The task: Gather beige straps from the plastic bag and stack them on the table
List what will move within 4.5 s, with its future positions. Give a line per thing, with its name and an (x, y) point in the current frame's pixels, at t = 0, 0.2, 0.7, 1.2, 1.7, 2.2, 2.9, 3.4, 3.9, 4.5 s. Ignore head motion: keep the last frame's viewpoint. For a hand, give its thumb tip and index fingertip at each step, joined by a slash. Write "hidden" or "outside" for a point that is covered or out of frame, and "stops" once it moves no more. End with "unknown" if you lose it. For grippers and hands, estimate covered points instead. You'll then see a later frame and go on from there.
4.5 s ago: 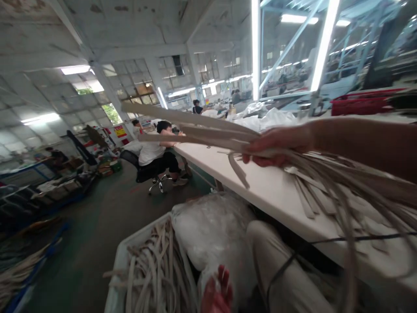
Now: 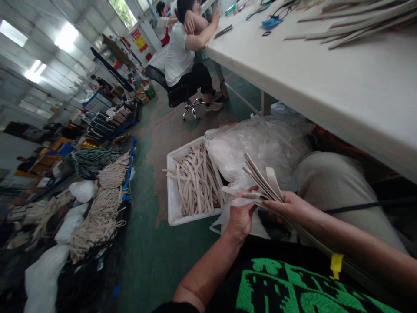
bundle of beige straps: hidden (291, 193) (299, 197) (289, 205) (290, 204) (290, 210) (259, 201) (266, 199) (273, 199) (269, 199)
single beige strap: (251, 197) (263, 193) (259, 196) (256, 211) (256, 210) (255, 207) (242, 202) (243, 201) (246, 205) (247, 202)
thin translucent plastic sleeve: (235, 203) (230, 189) (223, 195) (220, 193) (221, 196) (217, 196) (212, 197) (205, 196) (209, 200) (221, 195)
left hand: (259, 198)/(254, 192) (239, 192)/(240, 188) (226, 188)/(227, 194) (220, 186)/(224, 192) (219, 188)/(222, 194) (222, 192)/(222, 196) (243, 202)/(243, 205) (234, 199)/(236, 198) (233, 201)/(236, 200) (235, 199)/(235, 196)

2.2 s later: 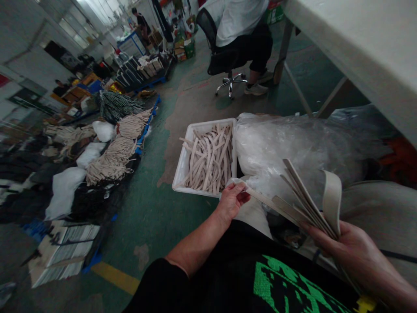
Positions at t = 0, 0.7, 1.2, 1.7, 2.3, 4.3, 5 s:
bundle of beige straps: (327, 230) (289, 206) (297, 207) (308, 211) (306, 210) hidden (325, 208)
single beige strap: (280, 210) (266, 199) (267, 199) (272, 204) (276, 202) (268, 223) (295, 216)
thin translucent plastic sleeve: (238, 183) (233, 183) (226, 178) (231, 184) (247, 184) (245, 163) hidden
left hand: (246, 181)/(242, 185) (269, 200)/(263, 202) (262, 193)/(259, 193) (263, 195)/(260, 195) (267, 194)/(262, 191) (249, 164)/(256, 166) (296, 179)/(293, 182)
right hand: (301, 225)/(309, 238) (275, 206)/(283, 217) (283, 212)/(288, 219) (285, 212)/(292, 216) (288, 211)/(293, 215) unknown

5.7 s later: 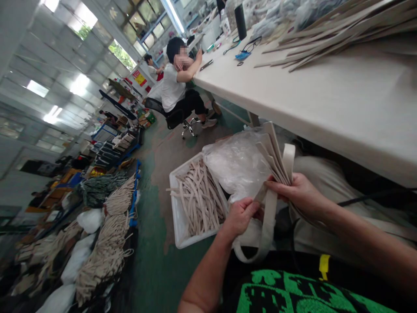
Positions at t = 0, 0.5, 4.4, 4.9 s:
bundle of beige straps: (285, 178) (269, 187) hidden hidden
single beige strap: (257, 256) (241, 266) hidden hidden
left hand: (261, 203)/(262, 215) (258, 212)/(267, 212) (236, 198)/(235, 198) (210, 197)/(214, 203)
right hand: (264, 182)/(268, 185) (253, 191)/(264, 197) unknown

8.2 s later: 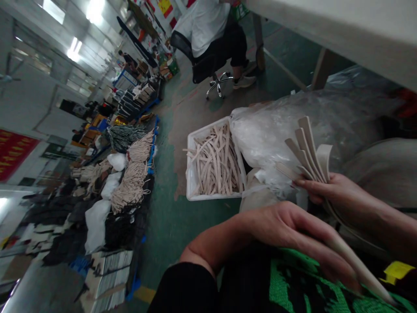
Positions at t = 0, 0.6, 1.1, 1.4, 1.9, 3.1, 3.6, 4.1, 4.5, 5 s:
bundle of beige straps: (321, 177) (318, 175) (319, 190) (313, 191) (309, 183) (315, 182) (316, 182) (316, 182) (311, 181) (304, 179)
single beige strap: hidden hidden (289, 189) (287, 190) (286, 187) (277, 181) (276, 179) (280, 181) (278, 181) (278, 178)
thin translucent plastic sleeve: hidden (274, 181) (255, 170) (257, 171) (255, 174) (225, 167) (229, 167) (236, 171) (239, 170) (244, 168)
left hand: (322, 234)/(320, 237) (305, 198)/(297, 202) (262, 169)/(261, 176) (265, 171)/(263, 178) (269, 175)/(265, 179) (265, 175)/(268, 177) (267, 174)/(272, 176) (266, 173)/(267, 172) (267, 173)/(268, 174) (276, 175)/(277, 178)
right hand: (290, 180)/(314, 193) (293, 179)/(304, 189) (295, 194)/(304, 206) (293, 195)/(303, 205) (291, 192)/(302, 200) (288, 186)/(307, 200) unknown

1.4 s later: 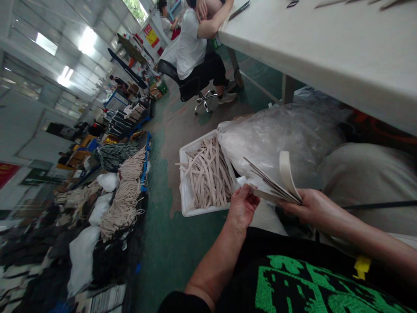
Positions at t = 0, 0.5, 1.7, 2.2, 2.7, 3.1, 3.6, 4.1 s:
bundle of beige straps: (292, 197) (286, 189) (292, 188) (292, 188) (291, 188) (288, 187) (282, 186) (292, 187)
single beige strap: (270, 197) (269, 195) (260, 190) (258, 189) (261, 190) (261, 189) (260, 187) (267, 192)
thin translucent plastic sleeve: (242, 182) (241, 185) (212, 180) (216, 180) (223, 184) (225, 183) (229, 180) (229, 185)
left hand: (249, 182)/(249, 188) (252, 185)/(251, 189) (248, 186)/(252, 186) (249, 184)/(255, 185) (247, 184)/(251, 182) (249, 184)/(252, 184) (256, 184)/(260, 187) (251, 184)/(255, 185)
right hand: (276, 202)/(286, 211) (272, 200)/(284, 206) (269, 194)/(289, 205) unknown

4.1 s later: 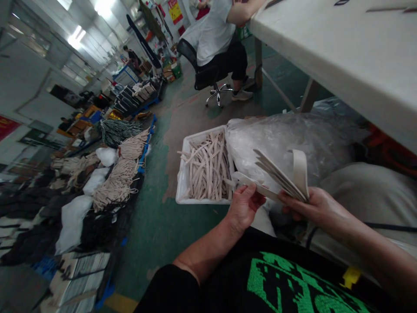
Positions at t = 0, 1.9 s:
bundle of beige straps: (298, 194) (302, 185)
single beige strap: (270, 195) (282, 231)
thin translucent plastic sleeve: (233, 181) (258, 183)
left hand: (257, 184)/(259, 186) (289, 182)/(290, 190)
right hand: (276, 196)/(284, 209) (279, 186)/(291, 201)

